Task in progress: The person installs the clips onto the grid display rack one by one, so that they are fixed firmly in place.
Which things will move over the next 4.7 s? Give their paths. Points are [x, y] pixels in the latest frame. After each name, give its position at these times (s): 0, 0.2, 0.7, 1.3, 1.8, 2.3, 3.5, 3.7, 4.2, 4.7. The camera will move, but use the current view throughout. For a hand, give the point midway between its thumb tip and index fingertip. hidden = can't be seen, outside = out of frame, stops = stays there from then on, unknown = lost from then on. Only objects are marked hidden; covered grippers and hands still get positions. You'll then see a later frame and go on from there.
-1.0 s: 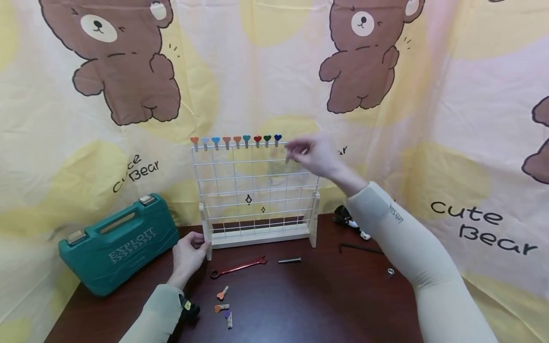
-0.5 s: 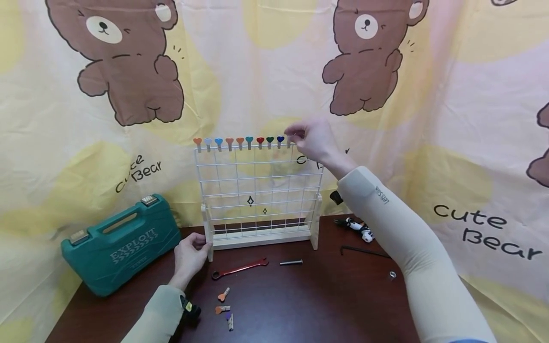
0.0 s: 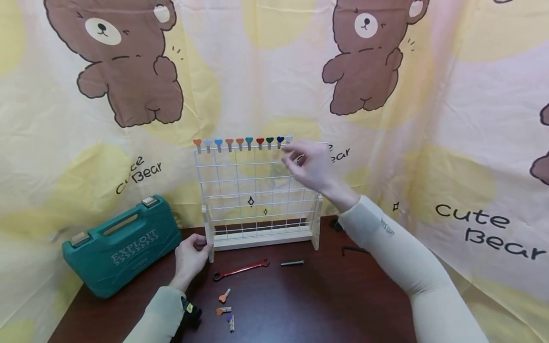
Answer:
orange heart clip: [225, 296] [225, 296] [225, 296] [227, 292] [265, 242] [302, 142] stops
orange heart clip: [223, 311] [223, 311] [223, 311] [223, 311] [223, 311] [223, 311] [223, 311] [223, 311] [222, 311] [230, 279]
right hand: [286, 154] [269, 191] [234, 286] [233, 289] [267, 244] [303, 141] [275, 182] [250, 225] [226, 307] [236, 282]

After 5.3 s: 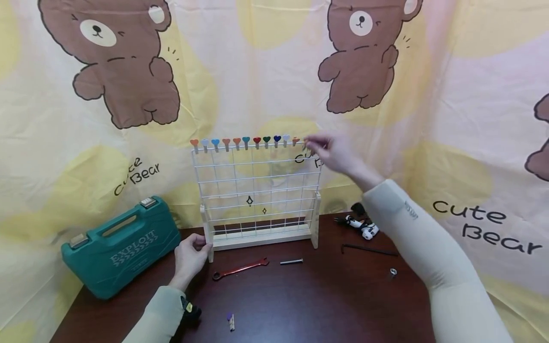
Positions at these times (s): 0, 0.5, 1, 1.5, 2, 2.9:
purple heart clip: [231, 322] [231, 322] [231, 322] [231, 324] [238, 311] [321, 137]
right hand: [307, 147] [307, 135] [277, 207] [233, 314] [241, 309] [324, 134]

